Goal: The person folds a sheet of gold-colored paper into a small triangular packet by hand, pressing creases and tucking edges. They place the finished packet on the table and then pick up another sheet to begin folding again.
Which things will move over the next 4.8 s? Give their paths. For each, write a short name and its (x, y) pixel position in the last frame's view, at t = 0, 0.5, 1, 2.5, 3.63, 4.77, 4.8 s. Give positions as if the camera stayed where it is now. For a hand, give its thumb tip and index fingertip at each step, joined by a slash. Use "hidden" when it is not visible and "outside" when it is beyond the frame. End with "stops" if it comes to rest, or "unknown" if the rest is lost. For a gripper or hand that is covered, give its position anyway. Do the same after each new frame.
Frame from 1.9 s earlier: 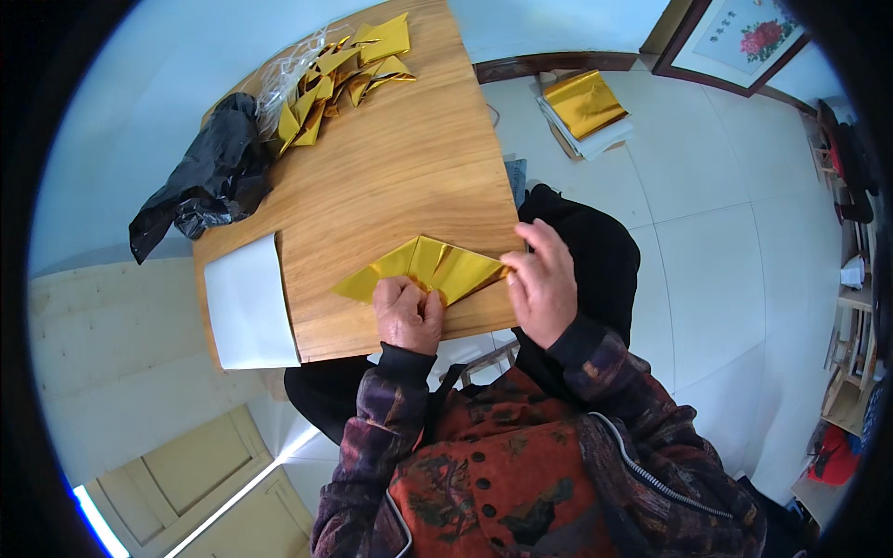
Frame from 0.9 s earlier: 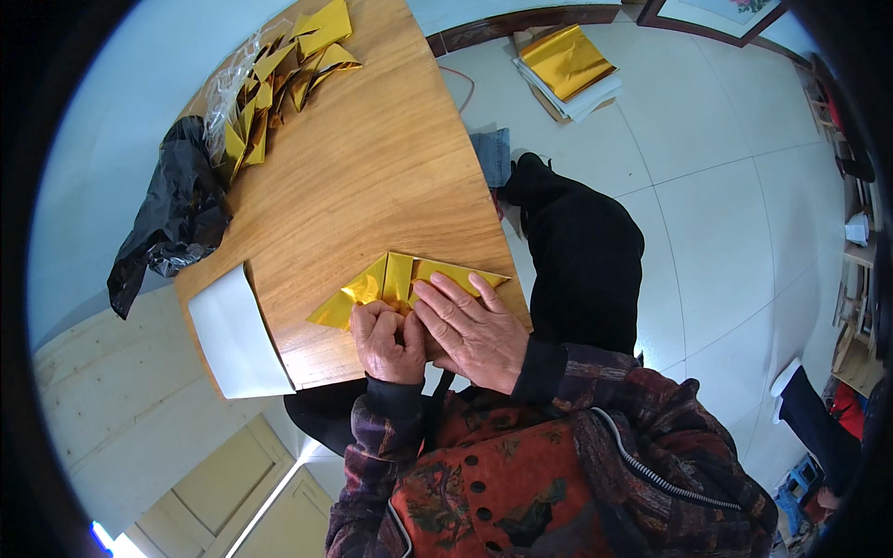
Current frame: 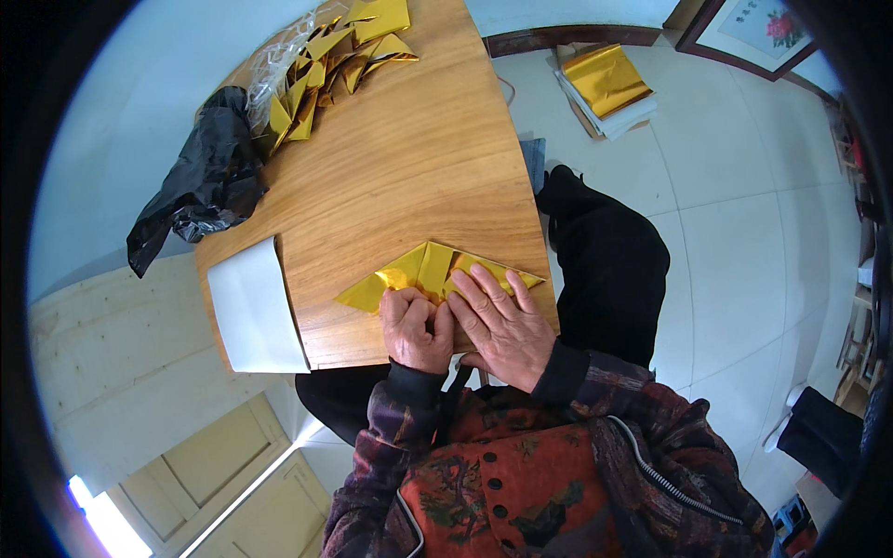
folded gold foil paper sheet: (434, 276) (440, 271) (444, 267) (443, 270) (453, 263) (444, 268) (444, 266)
left hand: (442, 306)/(432, 317) (434, 311)/(428, 297) (441, 318)/(455, 288) (437, 315)/(449, 290) (453, 303)/(452, 259) (447, 303)/(442, 257) (446, 303)/(440, 256)
right hand: (462, 361)/(453, 298) (474, 353)/(442, 305) (484, 345)/(451, 306) (473, 318)/(463, 266) (498, 286)/(503, 229) (467, 295)/(457, 246) (458, 296)/(443, 249)

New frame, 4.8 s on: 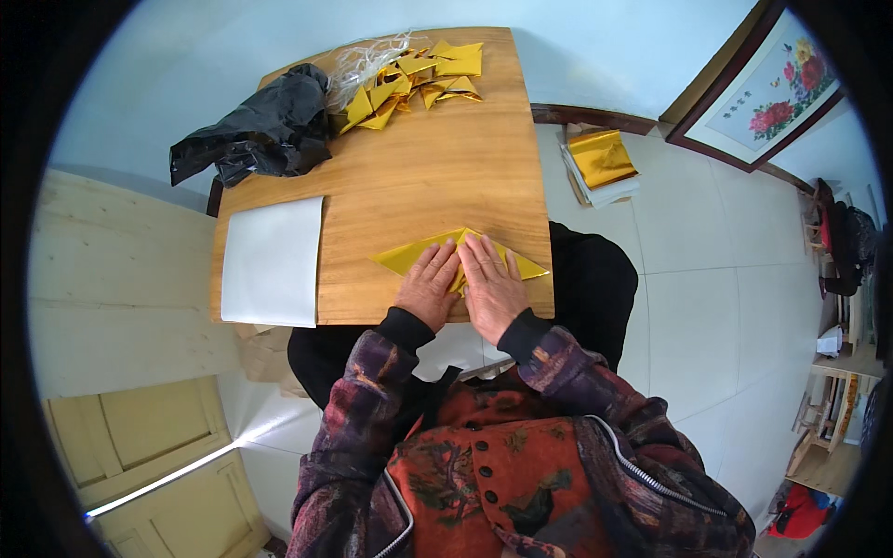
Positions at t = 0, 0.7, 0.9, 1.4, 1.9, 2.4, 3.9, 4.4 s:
folded gold foil paper sheet: (462, 261) (458, 260) (455, 258) (454, 259) (460, 258) (459, 268) (458, 277) (458, 281)
left hand: (453, 295)/(462, 251) (442, 288)/(452, 240) (425, 255)/(428, 218) (448, 274)/(441, 239) (428, 261)/(429, 231) (430, 252)/(426, 239) (436, 277)/(440, 265) (433, 279)/(438, 269)
right hand: (466, 289)/(466, 245) (449, 297)/(473, 234) (447, 297)/(472, 233) (461, 288)/(466, 242) (489, 278)/(493, 236) (492, 268)/(494, 236) (498, 326)/(485, 279) (497, 332)/(486, 279)

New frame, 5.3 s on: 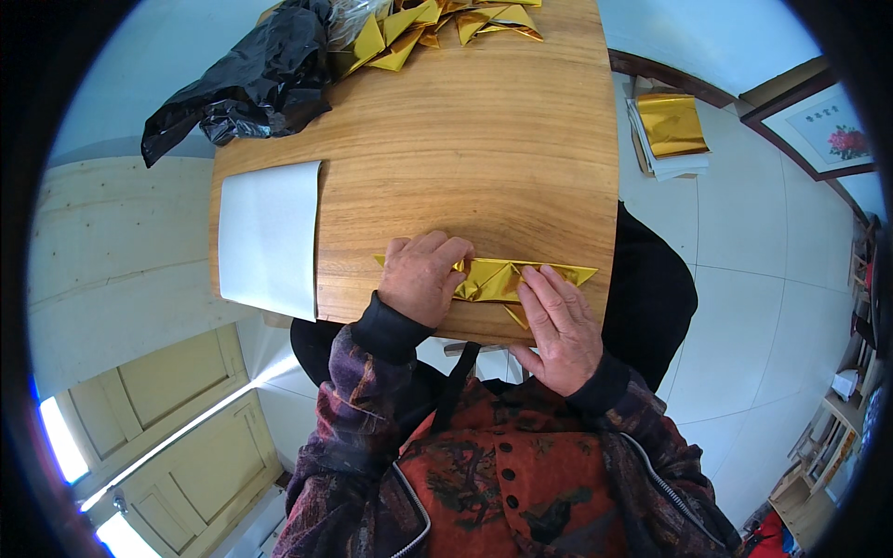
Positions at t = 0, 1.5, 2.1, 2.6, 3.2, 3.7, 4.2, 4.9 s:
folded gold foil paper sheet: (488, 282) (487, 279) (487, 278) (490, 270) (491, 259) (489, 260) (490, 264) (491, 268)
left hand: (458, 274)/(466, 257) (457, 271)/(465, 258) (457, 270)/(464, 257) (467, 279)/(474, 254) (476, 275)/(473, 254) (513, 322)/(490, 257) (512, 331)/(492, 259) (499, 325)/(491, 262)
right hand: (520, 349)/(521, 287) (510, 344)/(502, 287) (512, 345)/(502, 286) (511, 335)/(503, 279) (510, 322)/(503, 269) (509, 319)/(502, 268) (518, 328)/(508, 273) (499, 333)/(517, 266)

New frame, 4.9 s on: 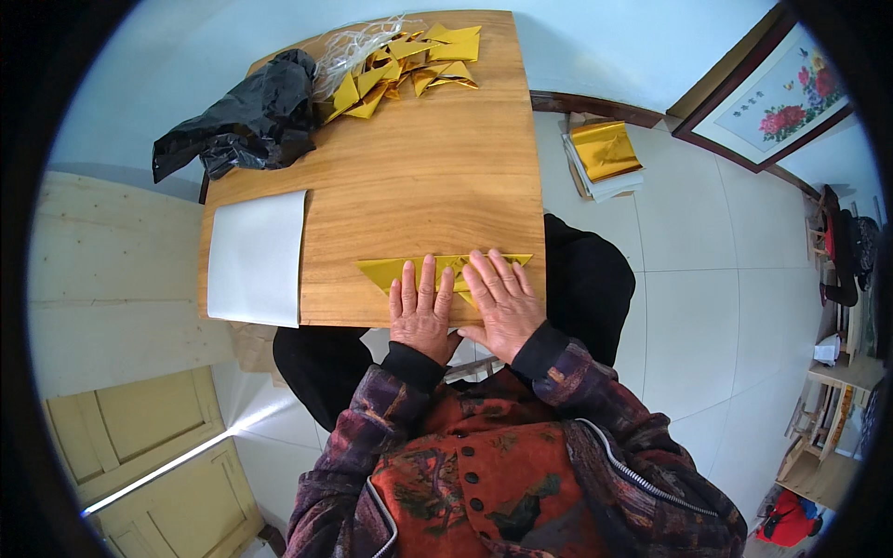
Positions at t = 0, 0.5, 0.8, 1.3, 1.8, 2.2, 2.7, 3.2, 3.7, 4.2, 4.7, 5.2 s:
folded gold foil paper sheet: (448, 275) (452, 271) (451, 266) (459, 271) (449, 266) (440, 269) (448, 268) (458, 269) (454, 272) (440, 265) (443, 266) (437, 258)
left hand: (461, 329)/(448, 268) (468, 328)/(453, 264) (468, 321)/(455, 263) (468, 323)/(455, 264) (475, 322)/(457, 264) (425, 298)/(383, 255) (481, 314)/(452, 257) (476, 318)/(450, 259) (463, 310)/(450, 261) (445, 296)/(453, 264) (444, 298)/(456, 267) (437, 308)/(454, 269)
right hand: (461, 332)/(469, 268) (527, 301)/(550, 245) (469, 267)/(469, 224) (518, 278)/(522, 234) (468, 311)/(462, 255) unknown

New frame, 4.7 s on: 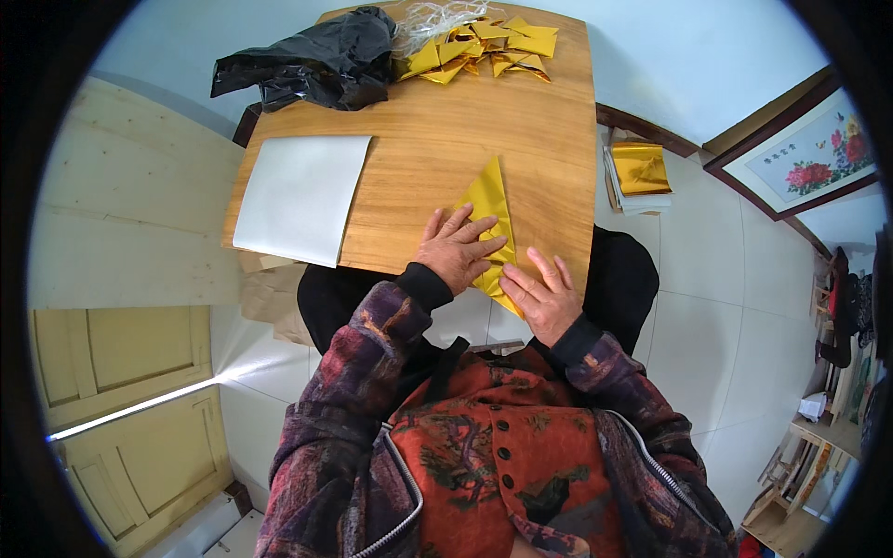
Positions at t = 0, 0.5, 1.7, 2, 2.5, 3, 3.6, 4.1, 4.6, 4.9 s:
right hand: (520, 299)/(506, 284) (510, 265)/(517, 268) (512, 247)/(517, 242) (512, 241)/(519, 241) (515, 249)/(518, 239) stops

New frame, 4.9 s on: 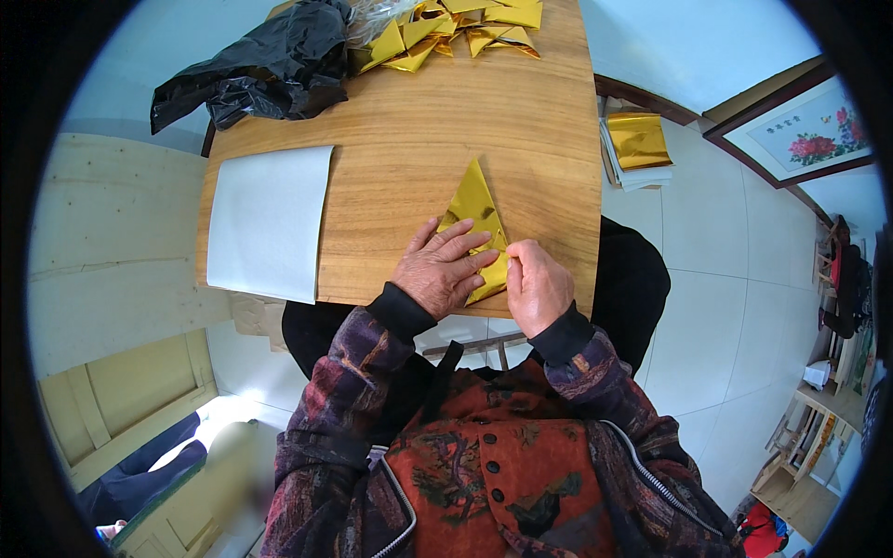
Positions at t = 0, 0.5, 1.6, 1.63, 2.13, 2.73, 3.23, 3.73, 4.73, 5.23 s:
folded gold foil paper sheet: (476, 239) (476, 238) (493, 232) (494, 231) (496, 226) (493, 230) (475, 232) (470, 229) (475, 234) (476, 233)
left hand: (477, 281)/(492, 255) (479, 284)/(492, 255) (487, 266)/(506, 248) (488, 265)/(507, 247) (492, 272)/(509, 247) (484, 273)/(503, 248) (470, 271)/(492, 247) (466, 266)/(489, 244) (480, 277)/(494, 244) (483, 277)/(495, 245)
right hand: (511, 260)/(514, 254) (511, 260)/(514, 252) (523, 263)/(524, 246) (524, 263)/(525, 247) (503, 330)/(492, 279) (496, 331)/(484, 285) (487, 319)/(479, 285) (481, 316)/(476, 280) (514, 268)/(514, 279) (520, 287)/(533, 270)

